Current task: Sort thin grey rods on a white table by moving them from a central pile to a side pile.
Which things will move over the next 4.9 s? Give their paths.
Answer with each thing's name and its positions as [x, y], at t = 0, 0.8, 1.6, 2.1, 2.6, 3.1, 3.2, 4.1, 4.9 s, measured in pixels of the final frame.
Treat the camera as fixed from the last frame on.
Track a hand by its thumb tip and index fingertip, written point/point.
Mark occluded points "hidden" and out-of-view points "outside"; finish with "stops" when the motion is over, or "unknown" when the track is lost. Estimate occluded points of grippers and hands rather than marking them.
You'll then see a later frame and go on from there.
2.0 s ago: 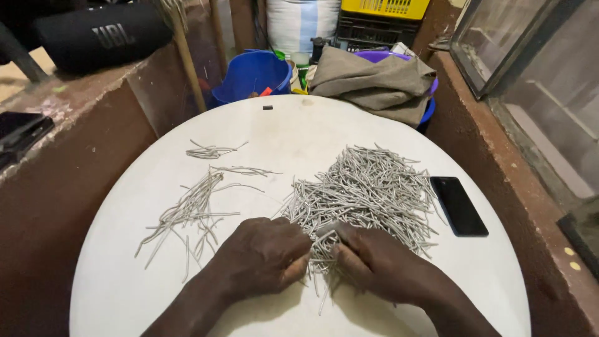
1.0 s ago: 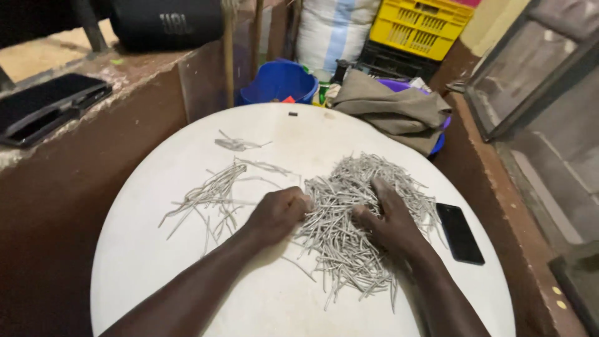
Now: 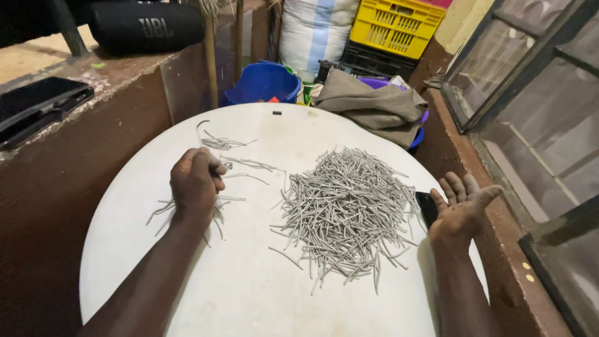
short grey rod: [226, 167] [322, 216] [324, 213] [333, 223] [318, 222] [326, 222] [322, 215] [317, 213] [336, 246]
left hand: [206, 158]/[215, 167] [308, 219]/[297, 231] [314, 219]/[321, 205] [315, 237]/[329, 224] [303, 235]/[318, 207] [309, 235]/[323, 214] [326, 232]/[322, 206] [304, 226]/[316, 202] [320, 249]/[334, 243]
right hand: [499, 196]/[466, 174] [337, 216]/[327, 214] [333, 214]/[332, 243] [340, 230]/[355, 242] [330, 219]/[322, 234] [337, 218]/[331, 237] [325, 214]/[320, 235] [319, 217]/[312, 229] [347, 245]/[357, 264]

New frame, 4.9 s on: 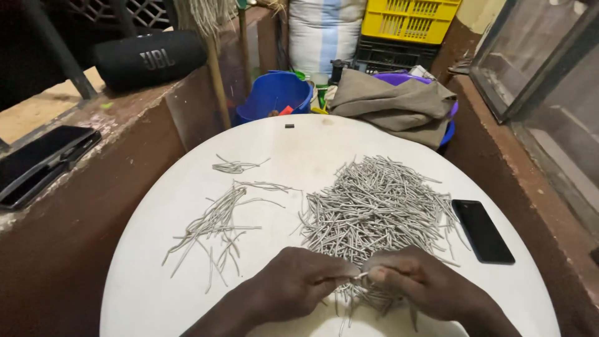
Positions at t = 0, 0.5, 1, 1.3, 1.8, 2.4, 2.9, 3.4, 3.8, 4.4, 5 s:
curved thin grey rod: [261, 199] [261, 199] [261, 199] [267, 200] [329, 222] [353, 235] [349, 242] [361, 243] [357, 241] [352, 244] [357, 243]
left hand: [342, 280]/[357, 273] [375, 246]/[383, 212] [222, 187]/[228, 178] [251, 195]/[252, 205] [295, 224]/[312, 226] [330, 234]/[341, 227] [342, 240]/[345, 236] [349, 249]/[347, 254] [333, 253]/[337, 263] [343, 253]/[335, 262] [345, 253]/[337, 263]
right hand: [372, 274]/[386, 294] [408, 201]/[405, 180] [412, 205]/[404, 199] [397, 217]/[390, 209] [346, 235]/[336, 246] [373, 238]/[360, 259] [355, 242]/[347, 281] [381, 237]/[383, 268] [375, 238]/[379, 262] [366, 243]/[378, 263] [375, 239]/[385, 274]

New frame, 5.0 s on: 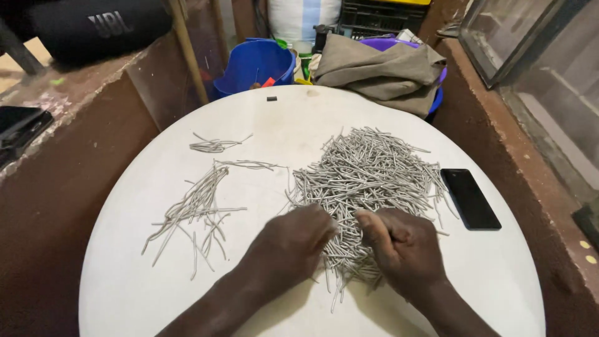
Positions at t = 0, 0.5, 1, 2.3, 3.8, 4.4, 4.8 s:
left hand: [332, 232]/[324, 243] [320, 242]/[323, 249] [328, 224]/[320, 236] [337, 229]/[330, 233] [325, 224]/[322, 213] [332, 223]/[312, 171] [350, 246]/[326, 180]
right hand: [362, 216]/[374, 250] [352, 228]/[365, 260] [361, 210]/[367, 243] [356, 200]/[361, 242] [348, 211]/[355, 190] [344, 232]/[389, 157] [351, 246]/[390, 160]

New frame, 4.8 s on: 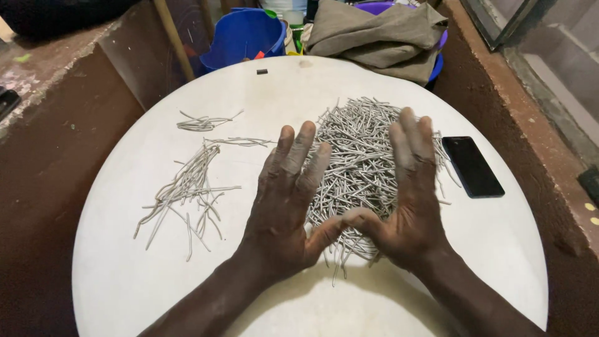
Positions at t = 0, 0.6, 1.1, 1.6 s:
left hand: [351, 220]/[324, 150] [312, 190]/[326, 184] [336, 208]/[312, 144] [357, 260]/[339, 162]
right hand: [352, 219]/[394, 126] [339, 224]/[338, 174] [339, 202]/[370, 135] [331, 217]/[365, 139]

